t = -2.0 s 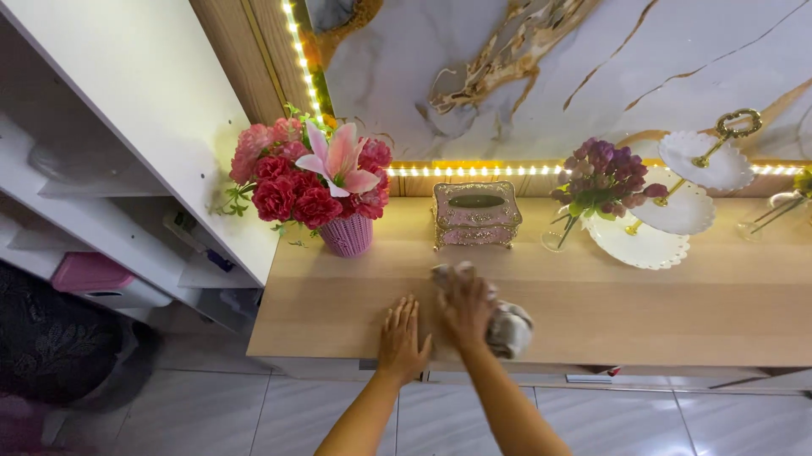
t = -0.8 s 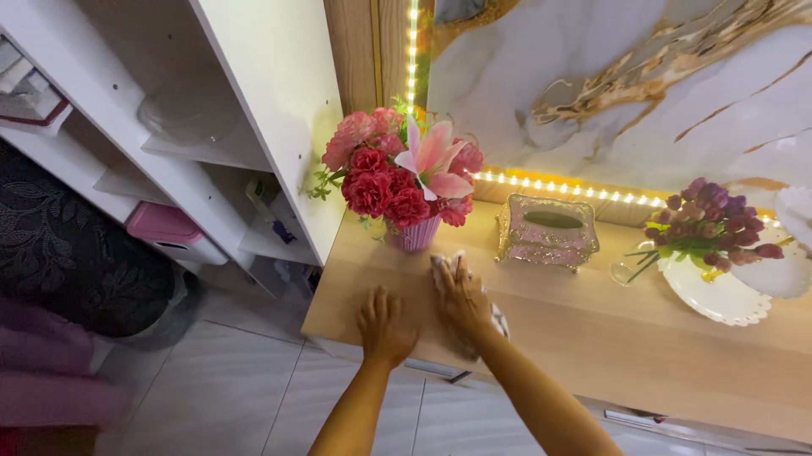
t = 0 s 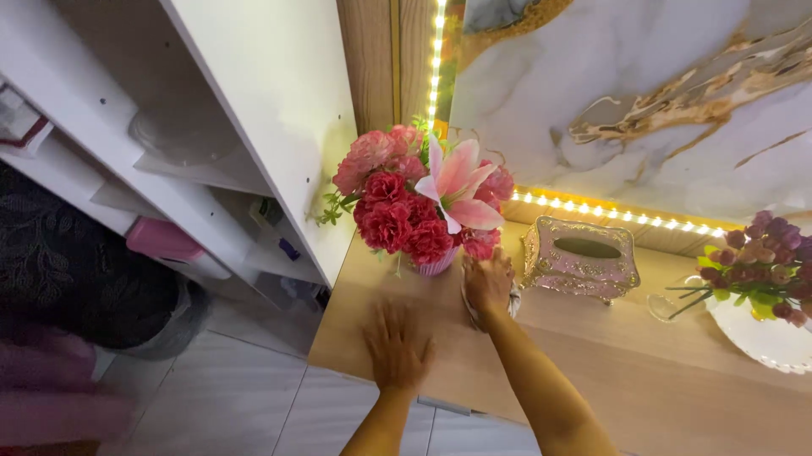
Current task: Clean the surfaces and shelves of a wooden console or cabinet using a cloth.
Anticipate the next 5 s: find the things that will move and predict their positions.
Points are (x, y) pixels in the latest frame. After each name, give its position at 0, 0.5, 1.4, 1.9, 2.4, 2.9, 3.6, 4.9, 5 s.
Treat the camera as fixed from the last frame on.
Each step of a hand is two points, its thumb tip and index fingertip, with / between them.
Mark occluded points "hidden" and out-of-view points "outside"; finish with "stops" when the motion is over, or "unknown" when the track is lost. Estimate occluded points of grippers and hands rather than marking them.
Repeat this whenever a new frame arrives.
white patterned cleaning cloth: (492, 294) (442, 338) (409, 338) (718, 421) (572, 370) (627, 354) (622, 373) (623, 370) (574, 366)
left hand: (434, 337)/(406, 301) (412, 342)/(375, 311) (412, 348)/(374, 318) (482, 339)/(455, 300) (480, 338)/(453, 300) (480, 339)/(452, 300) (478, 345)/(452, 306) (483, 336)/(456, 299) (484, 340)/(457, 303)
right hand: (466, 259)/(476, 262) (411, 337)/(404, 305) (374, 347)/(376, 310) (674, 381)/(697, 363) (528, 354)/(548, 328) (604, 327)/(622, 298) (586, 356)/(599, 320) (582, 343)/(601, 321) (534, 337)/(548, 312)

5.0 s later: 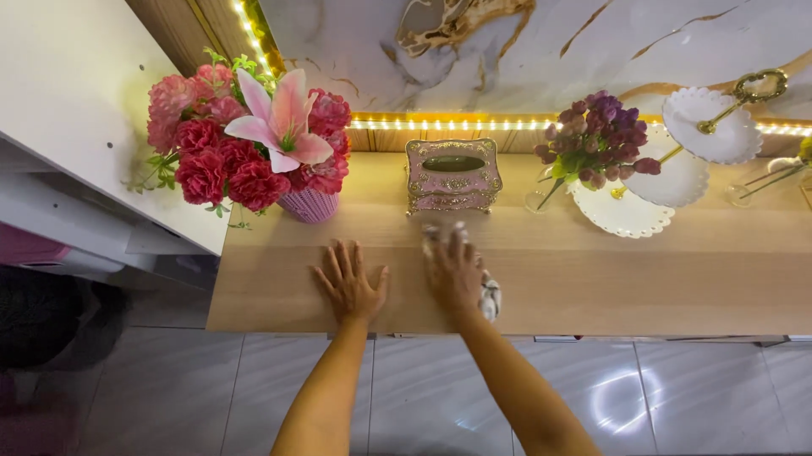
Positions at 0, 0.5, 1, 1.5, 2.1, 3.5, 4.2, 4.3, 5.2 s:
white patterned cleaning cloth: (466, 275) (542, 277) (635, 332) (598, 311) (616, 308) (574, 281) (596, 313) (623, 308) (589, 316)
left hand: (386, 270)/(354, 241) (401, 266)/(364, 242) (494, 289)/(472, 253) (500, 287)/(477, 252) (503, 287)/(478, 251) (500, 288)/(478, 251) stops
right hand: (428, 257)/(437, 231) (505, 257)/(511, 240) (597, 315)/(605, 290) (556, 317)/(554, 293) (573, 306)/(571, 283) (538, 277)/(542, 255) (567, 328)/(558, 305) (589, 316)/(586, 295) (560, 338)/(551, 316)

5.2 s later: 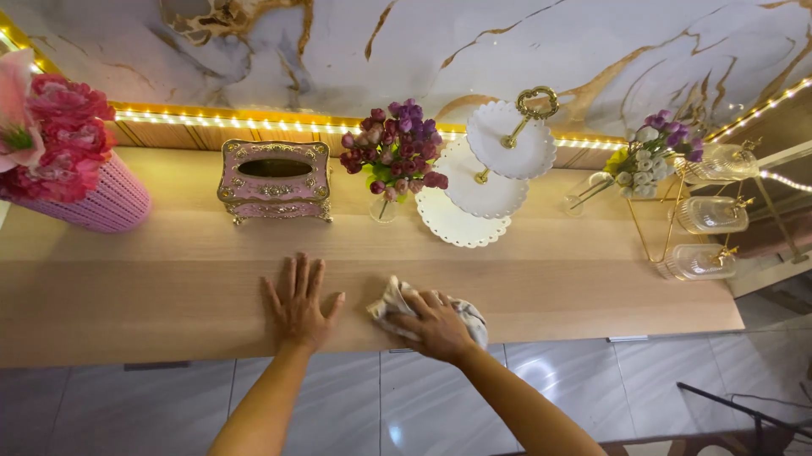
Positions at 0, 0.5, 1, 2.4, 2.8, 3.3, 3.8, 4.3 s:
white patterned cleaning cloth: (428, 315) (460, 314) (467, 305) (551, 279) (585, 280) (572, 282) (580, 276) (611, 286)
right hand: (401, 340)/(391, 318) (439, 332)/(430, 307) (438, 315)/(436, 294) (521, 271)/(527, 252) (554, 267)/(560, 247) (546, 262)/(558, 246) (550, 262)/(559, 243) (579, 268)/(585, 252)

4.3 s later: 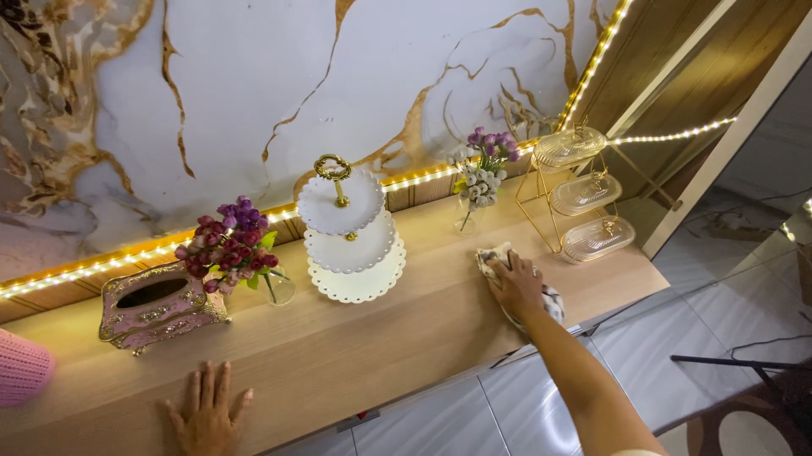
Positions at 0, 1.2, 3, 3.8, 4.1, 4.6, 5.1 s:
white patterned cleaning cloth: (520, 286) (451, 265) (558, 322) (657, 308) (549, 319) (512, 283) (500, 292)
left hand: (251, 392)/(224, 359) (326, 339)/(286, 328) (321, 335)/(281, 327) (324, 336)/(285, 326) stops
right hand: (485, 280)/(487, 263) (425, 268)/(424, 249) (536, 316)/(537, 294) (626, 285)/(641, 271) (527, 311)/(534, 290) (490, 272)/(494, 255) (475, 285)/(477, 267)

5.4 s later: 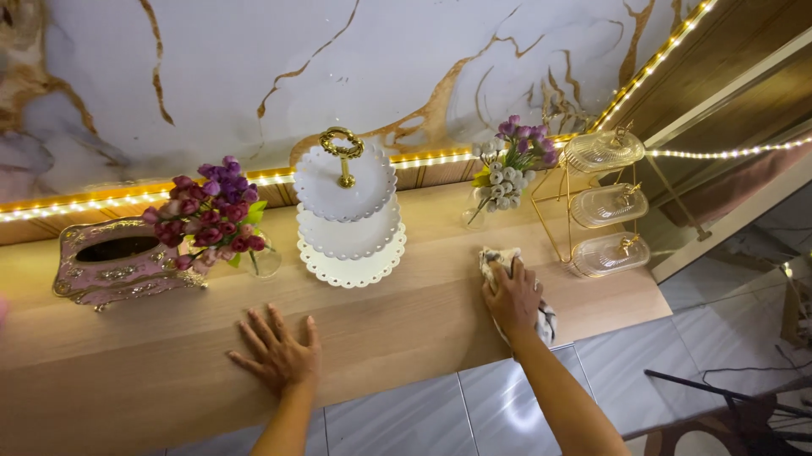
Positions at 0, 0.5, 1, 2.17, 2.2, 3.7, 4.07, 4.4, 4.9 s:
white patterned cleaning cloth: (518, 296) (492, 287) (467, 274) (450, 316) (439, 322) (337, 335) (355, 327) (351, 365) (361, 365)
left hand: (309, 320)/(266, 303) (310, 321)/(267, 305) (312, 322)/(269, 306) (310, 320)/(269, 304) (310, 320)/(269, 304) (253, 362)/(170, 345) stops
right hand: (483, 286)/(491, 266) (457, 301)/(453, 277) (436, 270)/(437, 247) (418, 327)/(418, 307) (408, 338)/(407, 318) (306, 356)/(297, 336) (331, 352)/(316, 338) (329, 397)/(308, 381) (338, 395)/(320, 380)

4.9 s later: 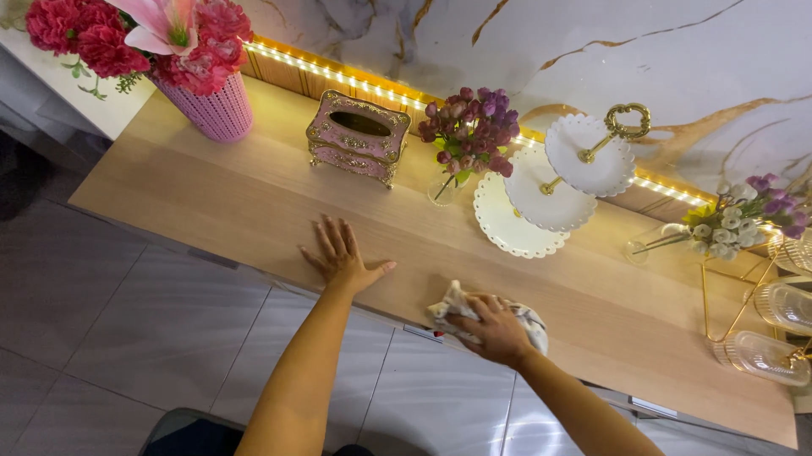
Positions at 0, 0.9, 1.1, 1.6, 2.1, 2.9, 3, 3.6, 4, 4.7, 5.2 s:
white patterned cleaning cloth: (488, 320) (498, 314) (551, 334) (591, 349) (613, 359) (603, 327) (583, 349) (609, 366) (637, 383) (686, 376) (716, 408)
left hand: (394, 269)/(341, 220) (395, 268)/(342, 220) (395, 267)/(343, 220) (394, 267)/(342, 219) (392, 268)/(341, 219) (388, 270)/(337, 220) (389, 271)/(339, 221) (414, 274)/(394, 225) (485, 296)/(480, 250) stops
right hand: (456, 333)/(448, 312) (470, 326)/(467, 304) (514, 337)/(513, 316) (553, 346)/(554, 324) (577, 349)/(580, 331) (578, 308)/(589, 294) (548, 339)/(552, 322) (573, 355)/(579, 337) (604, 369)/(613, 350) (658, 342)/(676, 335) (681, 375)/(700, 364)

